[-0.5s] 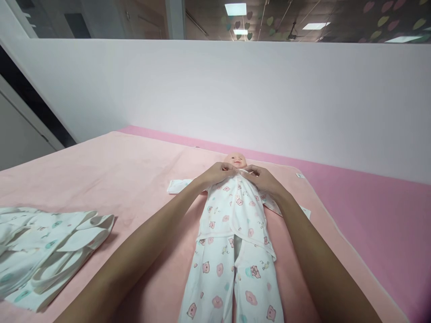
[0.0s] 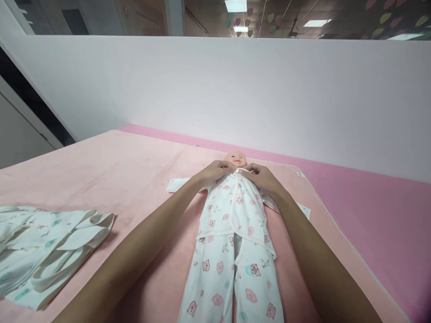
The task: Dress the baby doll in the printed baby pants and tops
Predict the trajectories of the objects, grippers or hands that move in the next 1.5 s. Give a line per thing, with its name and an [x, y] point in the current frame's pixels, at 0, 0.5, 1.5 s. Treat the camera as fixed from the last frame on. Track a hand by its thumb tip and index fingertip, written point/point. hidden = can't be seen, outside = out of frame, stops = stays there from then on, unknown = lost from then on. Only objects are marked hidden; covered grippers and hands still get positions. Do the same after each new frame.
left hand: [238, 170]/[236, 173] [236, 171]/[235, 174] [213, 169]/[211, 165]
right hand: [238, 173]/[241, 172] [239, 173]/[242, 173] [270, 184]/[272, 179]

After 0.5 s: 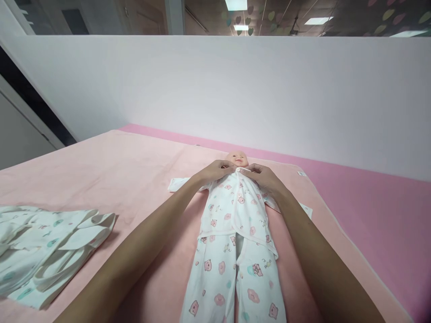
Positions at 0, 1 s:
left hand: [237, 170]/[236, 173] [214, 169]/[212, 164]
right hand: [240, 172]/[244, 172] [272, 184]/[274, 178]

